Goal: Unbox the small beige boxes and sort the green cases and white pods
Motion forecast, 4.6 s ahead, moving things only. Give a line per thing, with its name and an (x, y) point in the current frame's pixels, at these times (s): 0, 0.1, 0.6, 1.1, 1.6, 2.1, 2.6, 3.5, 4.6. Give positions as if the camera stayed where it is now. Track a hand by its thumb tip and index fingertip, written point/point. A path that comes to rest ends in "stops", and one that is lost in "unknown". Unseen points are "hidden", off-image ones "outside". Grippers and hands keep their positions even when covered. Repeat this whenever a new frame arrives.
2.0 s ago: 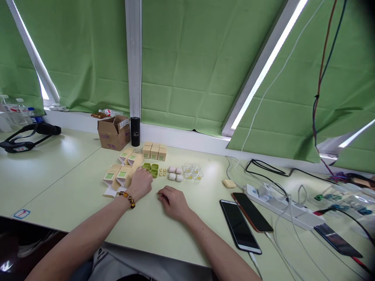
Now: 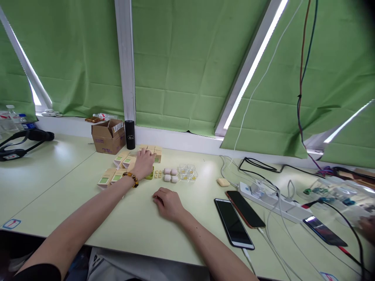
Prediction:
small beige box with green label: (158, 157) (158, 157) (159, 156) (164, 157) (162, 183) (165, 182) (162, 185) (160, 183) (163, 185)
left hand: (151, 161)/(155, 158) (152, 160)/(157, 155) (155, 160)/(160, 156) (159, 151)/(154, 150) (158, 174)/(155, 173) (158, 186)/(157, 181) (157, 183)/(159, 178) (162, 190)/(159, 173) (163, 191)/(166, 179)
right hand: (157, 199)/(153, 198) (157, 199)/(153, 198) (157, 199)/(153, 198) (162, 191)/(158, 190) (170, 183)/(167, 179) (164, 188)/(169, 177) (168, 187)/(167, 182) (172, 179)/(172, 178) (165, 188)/(169, 174)

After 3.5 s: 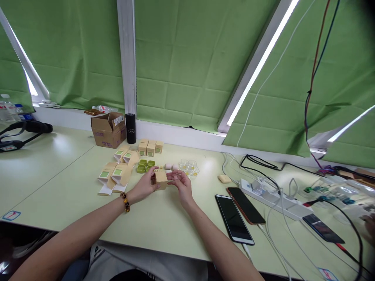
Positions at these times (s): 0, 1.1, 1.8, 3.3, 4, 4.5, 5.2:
small beige box with green label: (161, 179) (164, 180) (166, 179) (162, 173) (162, 172) (156, 166) (158, 167)
green case base: hidden hidden hidden (162, 176) (166, 176) (172, 179) (167, 186)
clear plastic case cover: hidden hidden hidden hidden hidden (170, 183) (167, 191)
left hand: (163, 185)/(160, 168) (164, 186)/(168, 175) (165, 186)/(165, 172) (159, 180)/(163, 166) (157, 178)/(166, 167) (152, 172)/(155, 159) (150, 166)/(154, 159)
right hand: (174, 175)/(173, 174) (167, 183)/(170, 169) (179, 175)/(179, 169) (170, 181)/(169, 177) (173, 175)/(174, 178) (177, 174)/(178, 177) (172, 179)/(168, 175)

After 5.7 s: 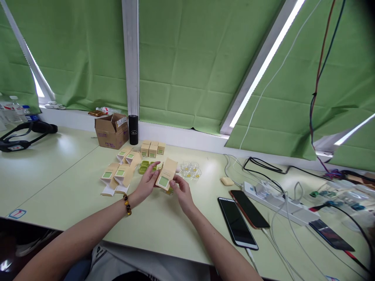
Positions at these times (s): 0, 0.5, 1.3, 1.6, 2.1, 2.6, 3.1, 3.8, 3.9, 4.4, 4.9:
small beige box with green label: (166, 175) (165, 190) (163, 184) (175, 174) (172, 173) (170, 173) (172, 172) (174, 173) (173, 174) stops
left hand: (159, 170)/(160, 163) (163, 177)/(162, 170) (158, 170)/(157, 171) (163, 181)/(165, 169) (166, 183)/(165, 171) (164, 180)/(162, 172) (165, 187)/(164, 172) (164, 181)/(167, 171) (163, 180)/(166, 170) (172, 192)/(168, 169) (165, 177)/(161, 180)
right hand: (172, 180)/(169, 178) (176, 178)/(175, 177) (168, 184)/(170, 174) (182, 174)/(185, 169) (177, 175)/(182, 169) (173, 178)/(183, 168) (179, 175)/(186, 167) (180, 174)/(179, 171) (178, 175)/(174, 175) stops

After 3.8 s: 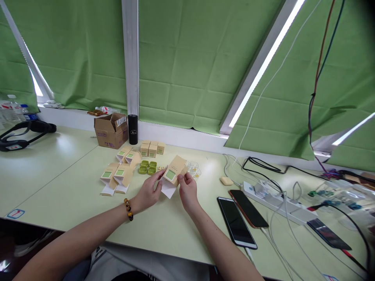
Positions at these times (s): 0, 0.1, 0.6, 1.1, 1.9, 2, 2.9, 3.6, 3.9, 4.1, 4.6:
small beige box with green label: (174, 173) (172, 173) (171, 175) (172, 175) (168, 188) (169, 188) (162, 164) (191, 150) (189, 154) stops
left hand: (163, 181)/(167, 171) (163, 179)/(166, 170) (172, 192)/(168, 169) (164, 177)/(161, 179) (155, 177)/(158, 179) (156, 177)/(157, 179) (159, 170)/(157, 170) (161, 173)/(161, 174) (162, 174)/(162, 175) stops
right hand: (179, 174)/(179, 170) (177, 175)/(174, 175) (178, 174)/(174, 173) (176, 175)/(174, 173) (175, 186)/(176, 180) (173, 186)/(177, 179) (170, 175)/(172, 172) (198, 149)/(199, 150) (196, 154)/(197, 154) (197, 155)/(198, 155) (194, 157)/(193, 153)

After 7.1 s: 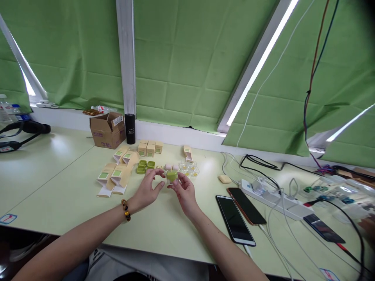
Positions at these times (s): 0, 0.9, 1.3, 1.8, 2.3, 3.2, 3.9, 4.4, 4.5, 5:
green case base: (172, 176) (163, 175) (164, 181) (166, 184) (174, 180) (166, 177) (153, 166) stops
clear plastic case cover: (171, 182) (163, 183) (160, 184) (161, 186) (161, 187) (163, 194) (176, 186) (190, 179) (195, 174) (194, 179)
white pod: hidden hidden hidden hidden (170, 181) (163, 182) (151, 169) stops
left hand: (164, 182)/(165, 173) (166, 183)/(163, 169) (166, 187)/(163, 176) (170, 194)/(165, 176) (167, 192)/(162, 183) (166, 181)/(164, 173) (154, 166)/(152, 169) stops
right hand: (174, 181)/(175, 175) (173, 184)/(176, 174) (166, 188)/(172, 182) (170, 182)/(171, 184) (178, 176)/(181, 180) (174, 180)/(170, 176) (181, 178)/(181, 183) (197, 172)/(196, 179) (202, 169)/(200, 175) (201, 183)/(198, 183)

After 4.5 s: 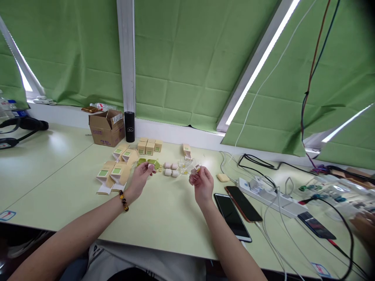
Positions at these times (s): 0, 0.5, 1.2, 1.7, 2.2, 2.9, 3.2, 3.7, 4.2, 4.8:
green case base: (154, 165) (154, 165) (154, 164) (154, 165) (166, 179) (169, 180) (170, 178) (166, 176) (168, 180) (169, 183)
white pod: (151, 168) (152, 168) (151, 167) (153, 168) (162, 179) (170, 176) (165, 177) (161, 177) (164, 181) (166, 183)
left hand: (154, 165)/(152, 168) (155, 165)/(153, 167) (155, 165)/(153, 167) (155, 166)/(154, 168) (166, 177)/(163, 179) (163, 179)/(162, 173) (165, 181)/(166, 172) (166, 183)/(162, 174) (162, 184)/(168, 178) (165, 186)/(170, 180)
right hand: (201, 167)/(199, 173) (200, 181)/(197, 182) (203, 185)/(198, 183) (198, 170)/(196, 164) (167, 185)/(166, 172) (169, 182)/(171, 171) (168, 182)/(169, 171) (169, 183)/(173, 170) (170, 181)/(166, 172) (169, 181)/(165, 176)

